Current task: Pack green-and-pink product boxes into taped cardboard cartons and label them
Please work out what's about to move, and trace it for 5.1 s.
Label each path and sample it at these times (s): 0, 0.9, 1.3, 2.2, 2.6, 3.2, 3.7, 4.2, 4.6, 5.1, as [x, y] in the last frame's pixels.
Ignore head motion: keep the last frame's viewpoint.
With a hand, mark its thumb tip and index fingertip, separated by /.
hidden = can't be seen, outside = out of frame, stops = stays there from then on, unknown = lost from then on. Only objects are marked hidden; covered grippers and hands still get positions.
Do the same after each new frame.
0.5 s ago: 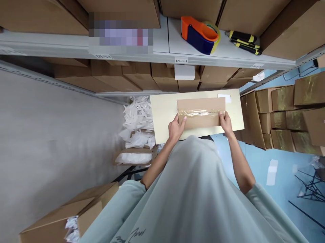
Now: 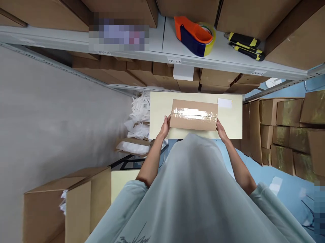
taped brown cardboard carton: [194, 115] [196, 112] [199, 107] stops
white shipping label: [224, 103] [224, 103] [224, 103] [224, 104] [227, 103] [237, 104] [236, 104] [237, 107] [244, 113] [239, 106]
left hand: [167, 113]/[174, 113] [170, 102]/[173, 111] [206, 97]/[199, 91] [219, 104]/[218, 106] [222, 103]/[221, 103] [232, 111]/[231, 103] [227, 112]/[229, 103] [229, 111]/[228, 104] [233, 111]/[230, 104] [238, 108]/[235, 112]
right hand: [217, 120]/[215, 116] [214, 104]/[212, 108] [226, 105]/[223, 105] [228, 106]/[227, 106] [233, 105]/[232, 104] [240, 102]/[239, 103] [241, 103]/[239, 105] [242, 107]/[239, 110] [250, 114]/[245, 116] [233, 120]/[231, 113]

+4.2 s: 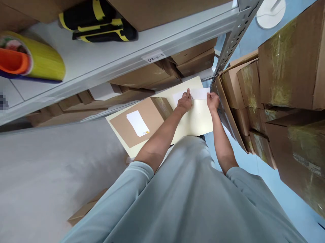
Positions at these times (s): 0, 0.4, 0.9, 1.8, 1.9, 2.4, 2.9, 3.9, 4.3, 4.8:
white shipping label: [202, 94] [208, 102] [169, 115] [46, 203] [32, 212] [19, 212] [31, 201] [65, 190] [81, 180] [103, 159]
left hand: [195, 102]/[192, 93] [196, 102]/[193, 93] [160, 124]/[171, 122] [60, 213]/[73, 200] [43, 224]/[62, 208] [30, 222]/[44, 212] [43, 209]/[50, 205] unknown
right hand: [208, 92]/[207, 95] [214, 102]/[212, 104] [171, 135]/[168, 125] [54, 222]/[55, 198] [45, 227]/[48, 201] [33, 213]/[63, 181] [30, 212]/[57, 196] [59, 194]/[84, 188] [75, 182]/[95, 174] [106, 176]/[117, 170]

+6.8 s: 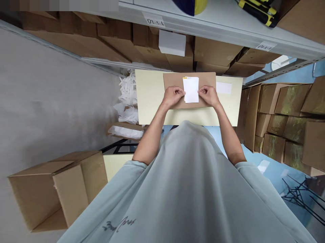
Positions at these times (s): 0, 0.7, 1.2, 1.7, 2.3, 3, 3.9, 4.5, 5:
taped brown cardboard carton: [190, 90] [190, 90] [190, 90] [190, 90] [190, 90] [190, 90] [190, 90] [190, 90] [193, 105]
white shipping label: [191, 90] [192, 89] [191, 89] [191, 90] [191, 89] [191, 91] [191, 91] [191, 91] [195, 105]
left hand: [184, 93]/[184, 94] [184, 93]/[184, 94] [184, 93]/[184, 94] [191, 95]/[185, 94] [192, 90]/[193, 81] [189, 96]/[188, 82] [186, 101]/[186, 88] [171, 109]/[155, 103] [166, 115]/[164, 113]
right hand: [198, 92]/[199, 93] [199, 92]/[199, 94] [199, 92]/[199, 95] [193, 92]/[197, 93] [191, 90]/[190, 79] [191, 91]/[193, 79] [191, 99]/[189, 88] [209, 109]/[219, 100] [213, 128]/[213, 111]

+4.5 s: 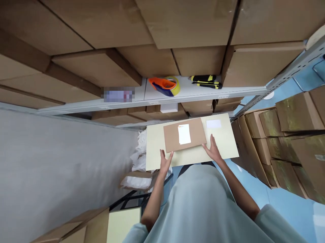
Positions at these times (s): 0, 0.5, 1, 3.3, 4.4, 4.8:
taped brown cardboard carton: [184, 135] [187, 146] [243, 209] outside outside outside
white shipping label: [184, 134] [186, 145] [242, 209] outside outside outside
left hand: [172, 151]/[160, 149] [165, 158]/[166, 156] [206, 204]/[205, 185] outside outside outside
right hand: [202, 144]/[211, 134] [205, 163]/[206, 146] outside/[266, 230] outside outside outside

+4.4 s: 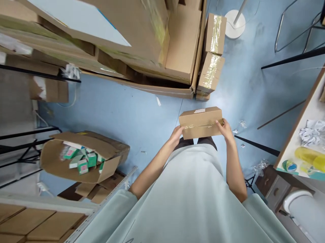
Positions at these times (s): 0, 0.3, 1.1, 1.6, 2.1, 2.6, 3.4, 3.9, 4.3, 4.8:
taped brown cardboard carton: [201, 123] [195, 117] [193, 107] [194, 108] hidden hidden hidden hidden hidden hidden
left hand: [187, 126]/[186, 127] [183, 118]/[181, 119] [182, 103]/[181, 104] [183, 118]/[181, 118] [46, 146]/[75, 143] outside outside outside [24, 203]/[26, 203] [73, 173]/[74, 173]
right hand: [215, 119]/[217, 119] [206, 116]/[207, 118] [201, 108]/[202, 109] [195, 120]/[196, 120] [97, 139]/[105, 127] outside outside outside [4, 205]/[21, 194] [73, 173]/[71, 168]

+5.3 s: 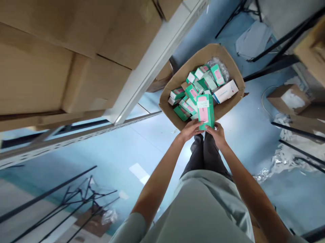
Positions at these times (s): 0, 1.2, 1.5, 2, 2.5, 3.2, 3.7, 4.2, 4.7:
green-and-pink product box: [205, 111] outside outside outside outside outside outside outside outside
left hand: [204, 121]/[204, 119] outside outside outside outside outside outside outside outside
right hand: [206, 124]/[209, 122] outside outside outside outside outside outside outside outside

